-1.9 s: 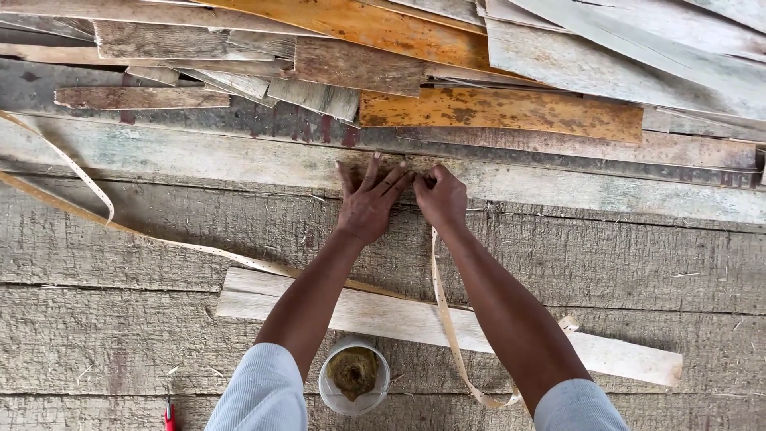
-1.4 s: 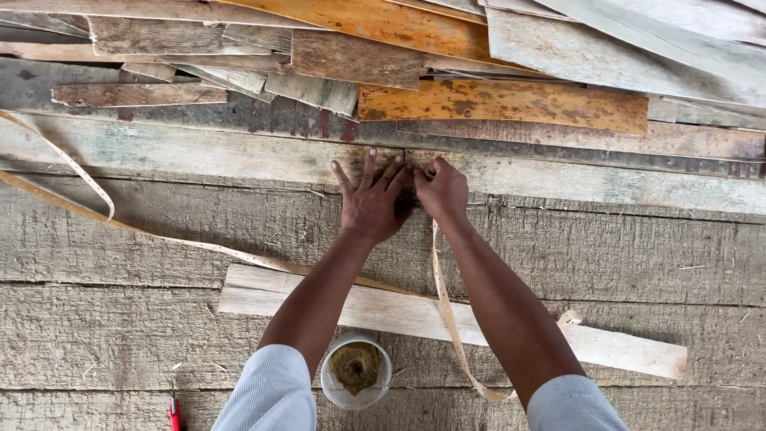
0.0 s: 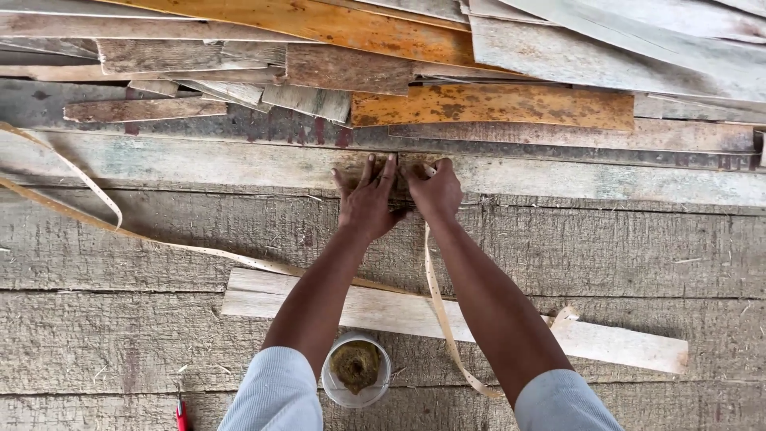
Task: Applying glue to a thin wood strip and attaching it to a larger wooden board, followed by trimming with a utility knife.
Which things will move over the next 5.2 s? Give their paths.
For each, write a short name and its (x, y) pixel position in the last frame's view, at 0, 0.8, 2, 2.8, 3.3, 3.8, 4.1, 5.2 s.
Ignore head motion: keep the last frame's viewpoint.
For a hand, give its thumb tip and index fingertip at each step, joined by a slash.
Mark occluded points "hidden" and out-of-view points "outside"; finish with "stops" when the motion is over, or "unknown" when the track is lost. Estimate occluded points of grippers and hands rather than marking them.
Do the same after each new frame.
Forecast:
long thin tan tape strip: (439, 309) (433, 302) outside outside outside outside outside (433, 429)
left hand: (407, 211)/(391, 154) (396, 157)/(334, 133) (396, 370)/(381, 345) outside outside (348, 403)/(301, 377) (359, 390)/(305, 365) (362, 379)/(311, 346)
right hand: (412, 169)/(430, 172) (404, 170)/(431, 168) (400, 352)/(395, 341) outside outside (379, 395)/(380, 385) (372, 386)/(375, 376) (429, 336)/(426, 330)

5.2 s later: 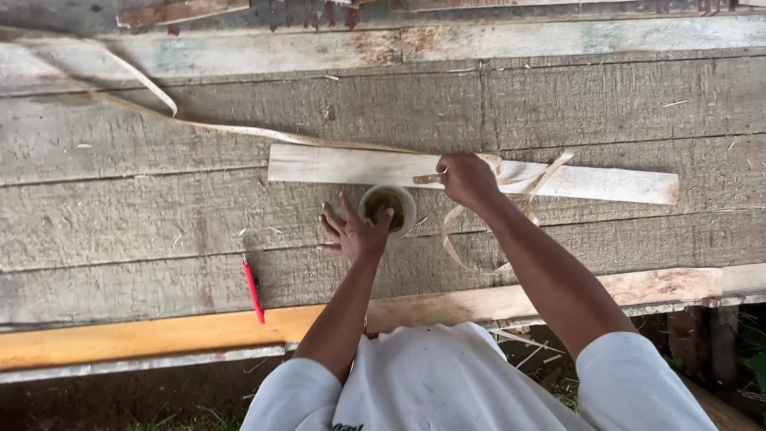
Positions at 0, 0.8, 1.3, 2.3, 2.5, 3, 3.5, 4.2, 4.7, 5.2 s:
long thin tan tape strip: (455, 255) (448, 148) (446, 145) (444, 144) (446, 149) (443, 139) (443, 135) (447, 133) (446, 144) (444, 137)
left hand: (390, 213)/(345, 195) (388, 68)/(384, 46) (407, 72)/(396, 33) (411, 70)/(398, 37) (396, 67)/(393, 47) (405, 41)/(380, 26) (401, 36)/(383, 24) (394, 30)/(386, 24) (394, 37)/(384, 26) (391, 43)/(380, 30)
right hand: (443, 178)/(440, 175) (415, 35)/(420, 35) (413, 39)/(418, 40) (417, 46)/(419, 47) (416, 51)/(420, 49) (422, 37)/(423, 31) (417, 27)/(415, 30) (426, 21)/(436, 11) (415, 32)/(435, 15) (413, 33)/(432, 11)

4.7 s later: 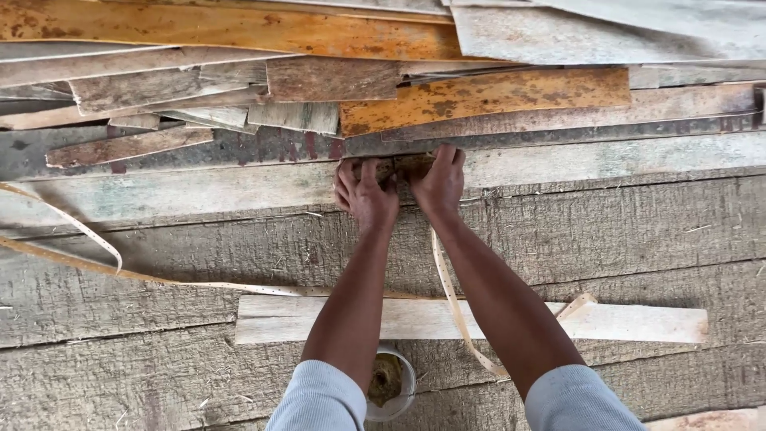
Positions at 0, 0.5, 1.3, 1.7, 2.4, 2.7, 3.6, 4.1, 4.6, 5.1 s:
clear plastic glue cup: (389, 382) (389, 382) (389, 382) (389, 382) (389, 382) (389, 382) (389, 382) (389, 382) (381, 385) (373, 396)
long thin tan tape strip: (452, 302) (450, 300) (449, 303) (513, 373) outside outside outside outside outside outside
left hand: (389, 173)/(378, 164) (385, 178)/(373, 167) (369, 190)/(369, 187) (367, 322)/(369, 345) outside outside outside outside outside/(340, 430) outside/(340, 426)
right hand: (413, 166)/(437, 154) (411, 171)/(434, 155) (427, 178)/(446, 163) (439, 299)/(451, 291) outside outside outside outside (412, 428)/(415, 424) outside

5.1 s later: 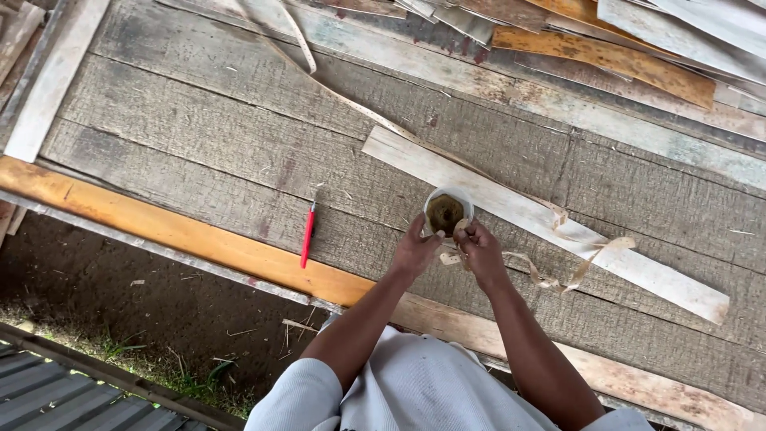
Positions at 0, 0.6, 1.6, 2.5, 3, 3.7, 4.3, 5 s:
clear plastic glue cup: (448, 212) (319, 186) (135, 146) (89, 129) stops
long thin tan tape strip: (529, 266) (409, 256) (237, 224) (151, 174) (131, 166) (132, 160) (135, 161) (152, 166)
left hand: (442, 231)/(423, 213) (292, 217)/(291, 197) (111, 172)/(119, 162) (50, 145)/(63, 146) (19, 111)/(28, 102) (75, 127)/(69, 102) (70, 121)/(66, 94) (71, 127)/(70, 89)
right hand: (456, 224)/(456, 234) (319, 205)/(324, 211) (132, 143)/(135, 146) (87, 121)/(96, 122) (79, 145)/(85, 144) (72, 127)/(81, 131) (77, 131)/(86, 136) (86, 146)/(95, 146)

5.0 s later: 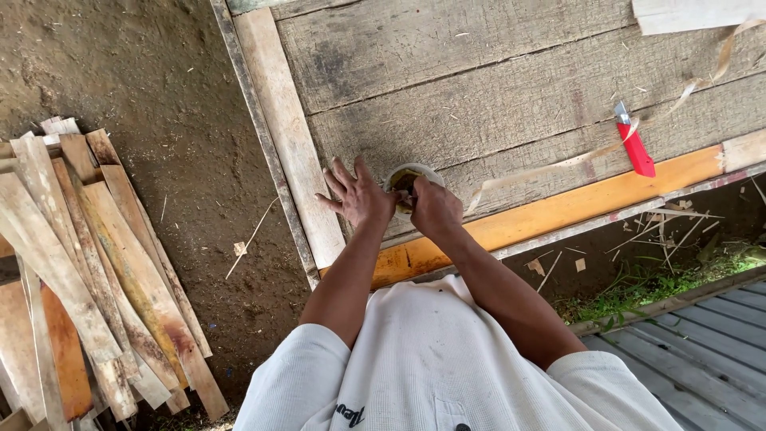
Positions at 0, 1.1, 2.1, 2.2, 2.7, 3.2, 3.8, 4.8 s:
long thin tan tape strip: (545, 168) (521, 207) (478, 235) stops
left hand: (396, 195)/(360, 161) (324, 242)/(323, 238) (330, 256)/(282, 246) (332, 256)/(281, 247) (332, 257)/(280, 252) (337, 261)/(288, 249) (340, 263)/(293, 246) (329, 254)/(298, 244)
right hand: (414, 204)/(418, 199) (404, 257)/(408, 253) (341, 267)/(349, 270) (343, 265)/(349, 267) (342, 267)/(351, 272) (341, 268)/(351, 271) (345, 268)/(350, 271) (336, 261)/(350, 257)

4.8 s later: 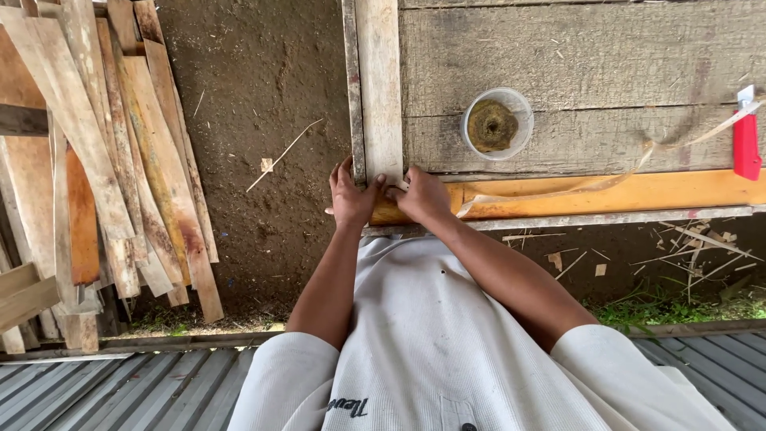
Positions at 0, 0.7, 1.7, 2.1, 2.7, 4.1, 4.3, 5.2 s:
long thin tan tape strip: (563, 192) (567, 194) (649, 186) (666, 181) (666, 169) (670, 141) (682, 139) (558, 182)
left hand: (383, 179)/(351, 162) (391, 186)/(350, 160) (464, 170)/(458, 171) (480, 140)/(474, 144) (523, 140)/(488, 84) (508, 135)/(513, 55) (500, 136)/(514, 57) (365, 147)/(368, 140)
right hand: (392, 186)/(407, 186) (396, 187)/(411, 184) (488, 191)/(479, 171) (521, 167)/(520, 170) (518, 136)/(525, 138) (520, 122)/(517, 120) (563, 89)/(561, 89) (428, 188)/(427, 203)

